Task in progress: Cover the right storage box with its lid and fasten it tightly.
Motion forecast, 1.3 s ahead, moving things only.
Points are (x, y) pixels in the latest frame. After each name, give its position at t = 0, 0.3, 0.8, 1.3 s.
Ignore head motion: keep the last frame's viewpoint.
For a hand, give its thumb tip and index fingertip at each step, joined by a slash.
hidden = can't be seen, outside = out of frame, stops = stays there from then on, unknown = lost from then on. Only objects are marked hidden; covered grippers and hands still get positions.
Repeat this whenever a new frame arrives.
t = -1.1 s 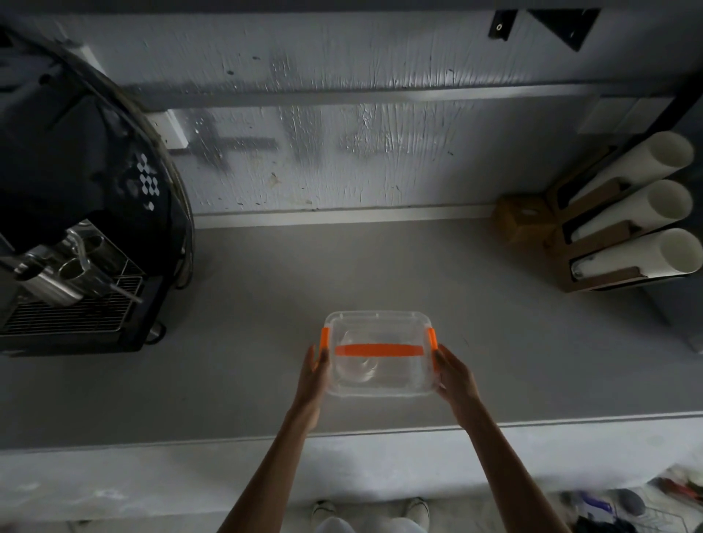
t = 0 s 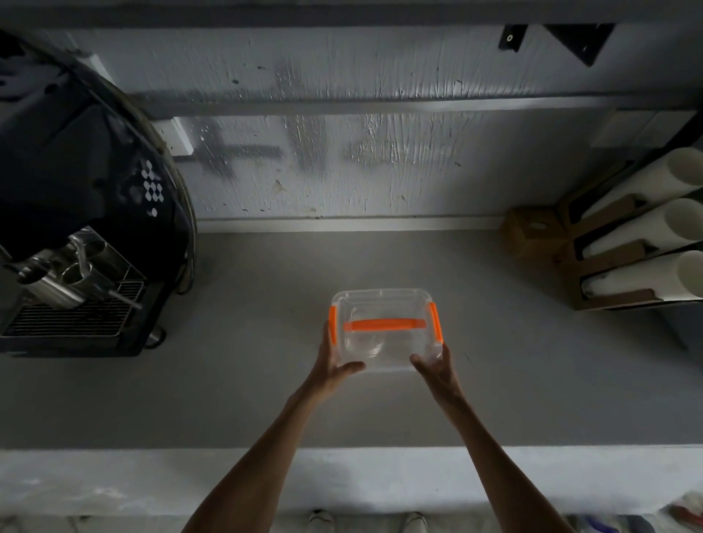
left hand: (368, 364)/(337, 314) (371, 360)/(339, 314) (353, 380)/(352, 338) (362, 371)/(351, 332)
right hand: (411, 360)/(428, 344) (410, 359)/(428, 344) (407, 380)/(415, 333) (404, 368)/(416, 325)

